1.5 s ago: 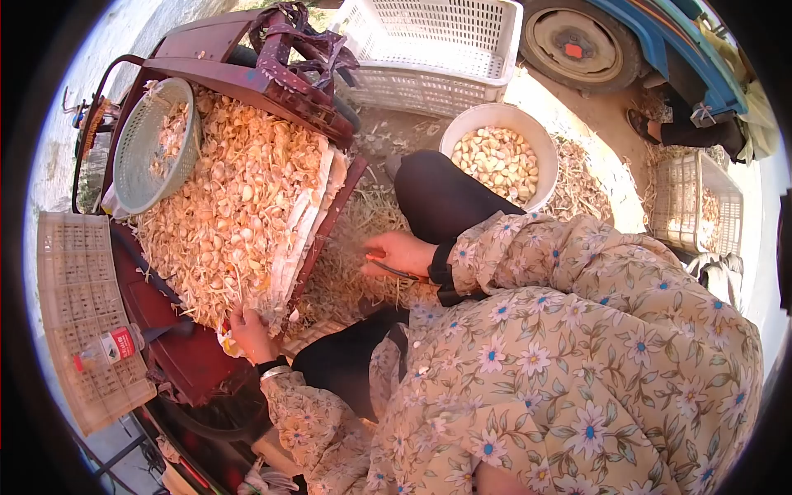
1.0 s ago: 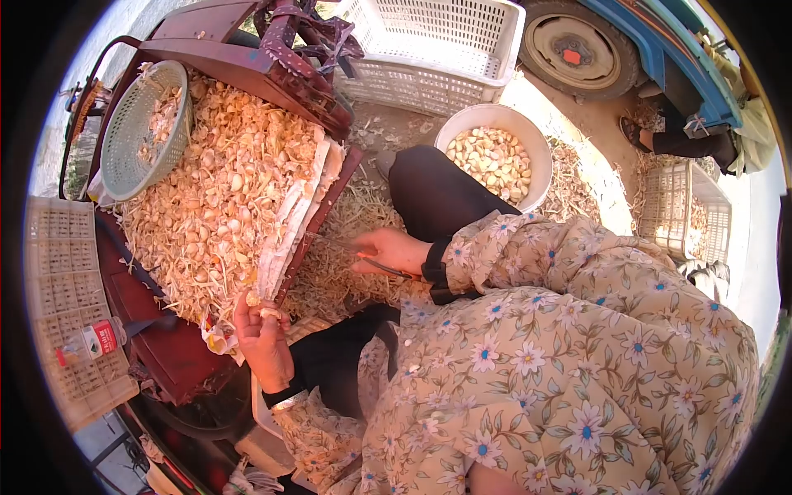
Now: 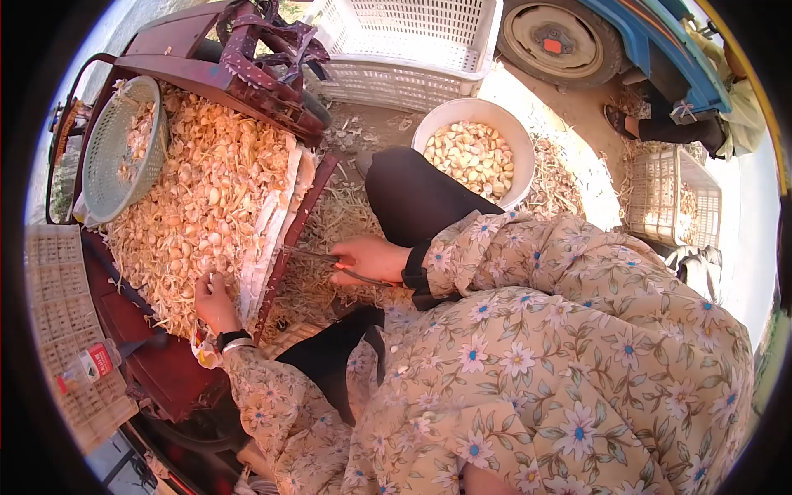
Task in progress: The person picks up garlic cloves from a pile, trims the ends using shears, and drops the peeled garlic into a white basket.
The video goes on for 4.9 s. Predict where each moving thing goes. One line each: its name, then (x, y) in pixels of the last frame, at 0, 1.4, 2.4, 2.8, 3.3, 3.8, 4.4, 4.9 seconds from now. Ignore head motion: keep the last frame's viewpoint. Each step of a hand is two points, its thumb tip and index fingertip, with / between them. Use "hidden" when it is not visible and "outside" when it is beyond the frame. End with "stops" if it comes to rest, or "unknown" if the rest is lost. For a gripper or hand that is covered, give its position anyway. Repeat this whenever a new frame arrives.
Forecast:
orange-handled shears: (339, 264) (357, 272) (343, 239) (340, 235) (341, 240) (340, 247) (334, 256) (347, 258)
small yellowish garlic cloves: (209, 283) (335, 288) hidden hidden hidden hidden hidden hidden
small pale garlic clove: hidden hidden hidden hidden hidden hidden (208, 298) (248, 355)
left hand: (219, 274)/(216, 271) (333, 291)/(321, 282) (299, 423)/(296, 421) (217, 315)/(205, 310) (232, 283)/(223, 270) (230, 277)/(226, 269) (219, 295)/(218, 298) (234, 350)/(238, 347)
right hand: (335, 283)/(336, 266) (326, 279)/(333, 284) (331, 253)/(334, 253) (329, 250)/(332, 248) (331, 257)/(332, 250) (330, 261)/(332, 256) (325, 265)/(328, 261) (334, 273)/(331, 258)

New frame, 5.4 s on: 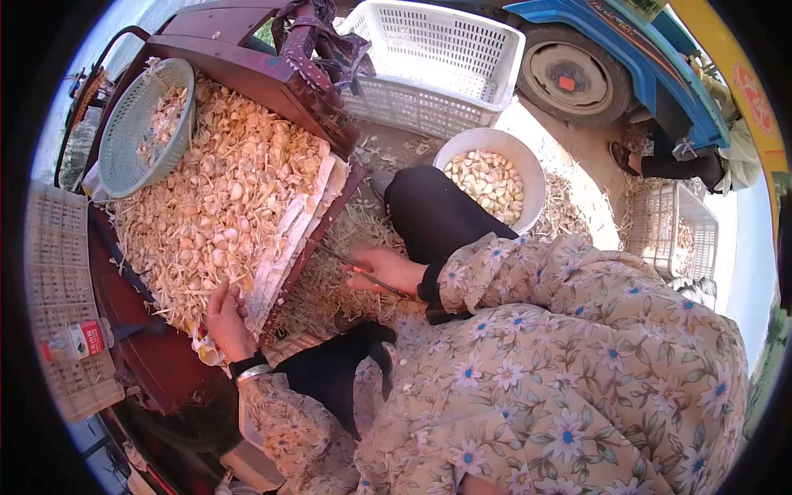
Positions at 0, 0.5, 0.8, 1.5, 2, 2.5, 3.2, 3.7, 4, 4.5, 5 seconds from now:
orange-handled shears: (355, 267) (353, 264) (354, 267) (325, 264) (363, 307) (369, 329) (352, 398) (366, 314) (373, 318) (395, 331) (416, 318)
white garlic bulb: hidden (218, 264) (217, 265) (314, 300) (361, 338) (378, 358) (346, 335) (358, 341) (367, 344) (385, 355) (359, 348)
left hand: (229, 293)/(226, 281) (227, 268)/(212, 254) (228, 273)/(213, 259) (295, 305)/(316, 287) (351, 340)/(349, 325) (365, 361)/(369, 349) (348, 357)/(352, 338) (339, 342)/(352, 315) (361, 340)/(361, 317) (385, 355)/(374, 324) (368, 352)/(345, 334)
right hand: (348, 286)/(349, 272) (345, 283)/(346, 271) (347, 284)/(347, 272) (327, 306)/(311, 270) (375, 346)/(354, 321) (370, 359)/(364, 337) (370, 394)/(347, 391) (362, 349)/(355, 325) (383, 352)/(361, 325) (401, 365)/(384, 336) (431, 342)/(406, 310)

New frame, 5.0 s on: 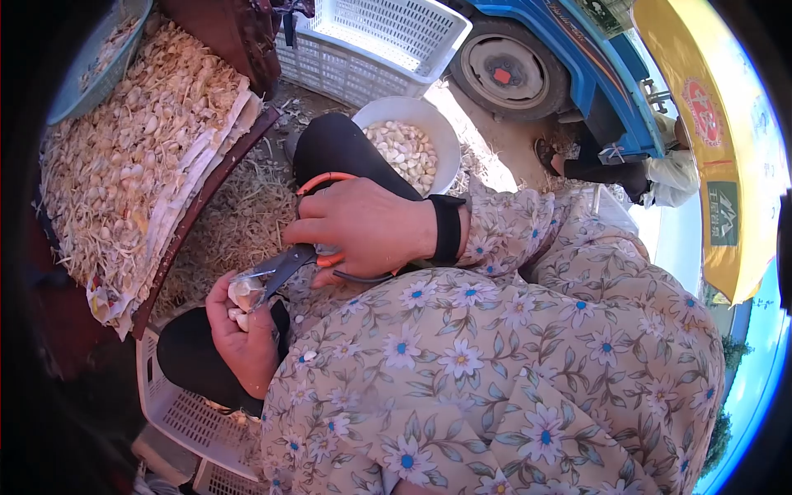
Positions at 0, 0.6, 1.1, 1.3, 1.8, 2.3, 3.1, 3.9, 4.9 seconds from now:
orange-handled shears: (309, 254) (319, 275) (300, 235) (285, 260) (289, 267) (290, 269) (286, 272) (240, 295) (217, 200)
white garlic bulb: (245, 295) (254, 305) (275, 292) (279, 291) (285, 297) (286, 300) (279, 295) hidden hidden
left hand: (254, 300)/(231, 278) (267, 303)/(250, 284) (279, 303)/(260, 274) (287, 302)/(268, 268) (288, 311)/(275, 273) (279, 309)/(278, 274) (270, 304)/(269, 283) (244, 281)/(261, 264) (109, 335)/(102, 328)
right hand: (325, 285)/(298, 242) (330, 292)/(330, 268) (301, 290)/(288, 250) (291, 314)/(271, 271) (295, 322)/(275, 281) (301, 325)/(276, 285) (294, 308)/(271, 274) (259, 300)/(230, 281) (217, 226)/(215, 204)

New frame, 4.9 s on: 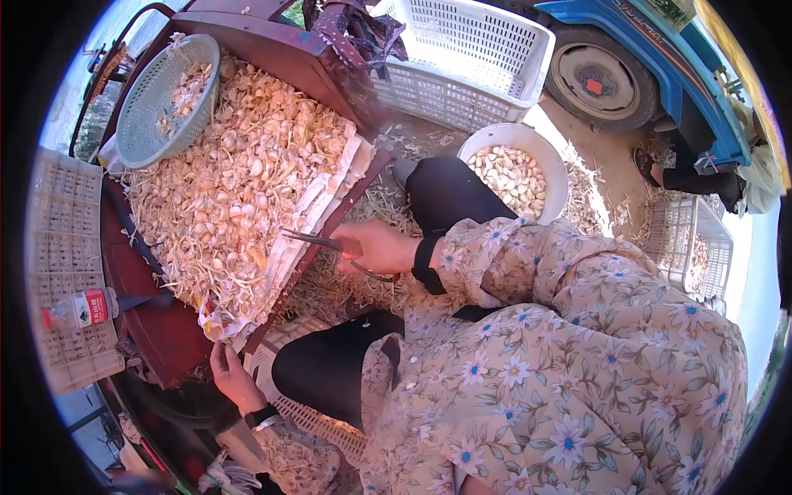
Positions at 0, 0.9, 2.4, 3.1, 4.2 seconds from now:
orange-handled shears: (339, 246) (333, 252) (345, 286) (348, 295) (357, 210)
white garlic clove: hidden (223, 269) (290, 291) (300, 313) hidden
left hand: (228, 348)/(219, 341) (217, 275)/(215, 259) (286, 296)/(280, 284) (285, 310)/(282, 299) (306, 181)/(299, 174)
right hand: (341, 270)/(337, 250) (340, 273)/(334, 248) (351, 305)/(344, 286) (347, 313)/(353, 298) (340, 216)/(342, 218)

